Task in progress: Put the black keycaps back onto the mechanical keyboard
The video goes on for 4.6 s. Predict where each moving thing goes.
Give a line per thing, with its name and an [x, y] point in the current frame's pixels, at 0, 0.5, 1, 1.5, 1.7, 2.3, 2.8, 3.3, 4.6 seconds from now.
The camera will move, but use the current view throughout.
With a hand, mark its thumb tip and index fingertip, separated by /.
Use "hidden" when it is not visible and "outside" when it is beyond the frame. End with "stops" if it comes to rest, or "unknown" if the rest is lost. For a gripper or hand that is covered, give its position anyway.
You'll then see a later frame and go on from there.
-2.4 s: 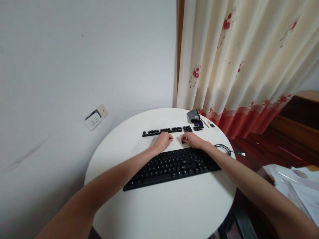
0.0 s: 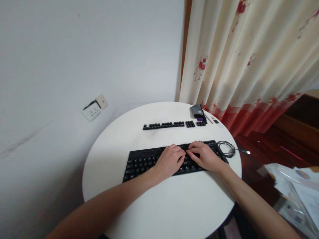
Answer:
black mechanical keyboard: [176, 160] [176, 160] [176, 160] [176, 160] [176, 160] [176, 160] [175, 160] [161, 161] [161, 161]
left hand: [185, 156]/[187, 156] [186, 160]/[187, 157] [192, 170]/[188, 157] [194, 176]/[188, 159] [192, 172]/[187, 157] [191, 174]/[186, 150] [189, 175]/[190, 152] [175, 149]/[174, 150] [189, 127]/[188, 125]
right hand: [189, 153]/[187, 156] [186, 159]/[185, 156] [186, 160]/[186, 158] [187, 160]/[188, 161] [188, 157]/[187, 159] [192, 154]/[189, 155] [212, 151]/[210, 148] [200, 141]/[197, 141] [195, 130]/[193, 131]

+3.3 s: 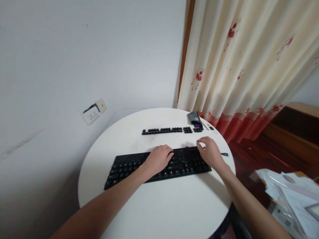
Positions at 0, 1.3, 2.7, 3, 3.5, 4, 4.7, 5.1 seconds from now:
black keycap: [185, 132] [187, 130] [181, 154] [181, 154] [181, 156] [182, 156] hidden hidden
black keycap: [188, 132] [191, 135] [183, 152] [183, 154] stops
left hand: [175, 153]/[174, 154] [187, 132]/[186, 131] [181, 156]/[183, 155] [181, 156]/[182, 156] [181, 157]/[182, 158] [182, 158]/[182, 161] stops
right hand: [198, 146]/[195, 146] [192, 135]/[191, 136] [186, 154]/[181, 154] [185, 155]/[181, 155] [185, 156]/[182, 156] [186, 158]/[185, 156] [184, 154]/[185, 154] [184, 155]/[186, 154]

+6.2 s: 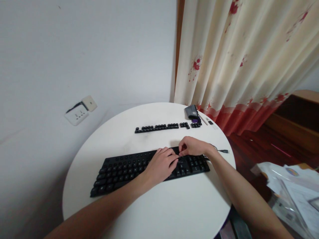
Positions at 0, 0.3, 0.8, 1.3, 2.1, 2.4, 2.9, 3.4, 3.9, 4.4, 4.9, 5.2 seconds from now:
black keycap: [188, 127] [188, 127] [188, 127] [189, 127] [188, 135] [184, 152] [184, 156] [184, 155] hidden hidden hidden hidden
black keycap: [192, 127] [192, 127] [192, 127] [194, 126] [194, 131] [194, 131] [192, 132] [188, 151] [188, 153] hidden hidden hidden
left hand: [178, 160]/[180, 160] [176, 158]/[180, 156] [180, 134]/[183, 132] [188, 128]/[189, 127] [188, 136]/[189, 136] [184, 153]/[185, 152] [184, 156]/[186, 158] [184, 158]/[185, 159] stops
right hand: [180, 156]/[181, 155] [187, 134]/[186, 135] [199, 125]/[195, 124] [196, 126]/[192, 124] [194, 131]/[193, 131] [194, 131]/[193, 132] [192, 131]/[191, 132] [190, 150]/[189, 151] [191, 155]/[188, 157] [190, 159]/[186, 158] stops

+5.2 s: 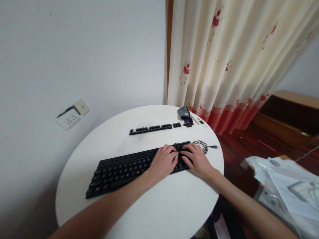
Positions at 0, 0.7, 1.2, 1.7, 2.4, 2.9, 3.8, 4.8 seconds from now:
black mechanical keyboard: [148, 166] [148, 166] [148, 166] [148, 166] [148, 166] [148, 166] [148, 166] [163, 163]
black keycap: hidden hidden [187, 125] [188, 128] [187, 149] [186, 150] hidden hidden
black keycap: hidden [191, 126] [192, 126] [192, 129] [189, 148] [189, 149] hidden hidden
left hand: [178, 156]/[180, 155] [185, 126]/[187, 125] [188, 127]/[189, 126] [188, 127]/[188, 128] [188, 150]/[189, 149] [187, 151]/[188, 154] [177, 153]/[180, 147] [113, 172]/[113, 177]
right hand: [183, 157]/[180, 153] [196, 126]/[193, 123] [194, 127]/[191, 125] [193, 128]/[191, 130] [191, 149]/[189, 150] [191, 149]/[188, 152] [195, 151]/[189, 150] [186, 159]/[186, 149]

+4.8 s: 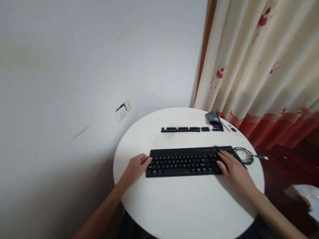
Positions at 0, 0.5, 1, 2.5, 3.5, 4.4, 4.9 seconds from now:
black mechanical keyboard: [192, 161] [200, 161] stops
black keycap: [162, 131] [162, 131] [161, 131] [157, 152] stops
black keycap: [165, 131] [165, 131] [166, 130] [161, 151] [160, 154] stops
left hand: [152, 158]/[150, 162] [159, 140]/[156, 143] [161, 129]/[163, 129] [156, 154]/[157, 153] [158, 154]/[158, 156] [157, 152]/[155, 158] [157, 152]/[155, 159]
right hand: [217, 162]/[217, 153] [211, 149]/[211, 145] [169, 132]/[168, 131] [162, 151]/[162, 153] [161, 155]/[162, 157] [164, 156]/[162, 157] [166, 155]/[160, 157]

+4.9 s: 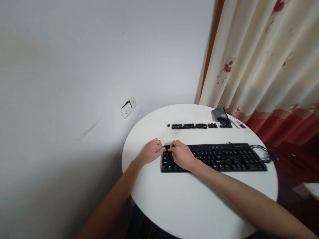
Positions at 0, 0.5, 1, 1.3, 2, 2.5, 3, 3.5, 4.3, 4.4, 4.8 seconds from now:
black keycap: hidden [174, 128] [174, 128] [174, 128] [178, 133] [190, 139] [188, 141] [177, 149] stops
black keycap: hidden [177, 128] [177, 128] hidden hidden hidden [179, 142] [174, 149] stops
left hand: [165, 149]/[163, 155] [169, 130]/[170, 129] [176, 128]/[176, 126] [176, 128]/[177, 128] [179, 134]/[179, 133] [191, 141]/[191, 139] [181, 143]/[181, 142] [175, 151]/[175, 149] [174, 150]/[173, 151] stops
right hand: [174, 152]/[168, 153] [185, 146]/[180, 147] [196, 139]/[190, 140] [196, 139]/[190, 139] [195, 139]/[190, 138] [191, 141]/[190, 139] [190, 142]/[188, 140] [179, 150]/[176, 148] [177, 150]/[176, 151] stops

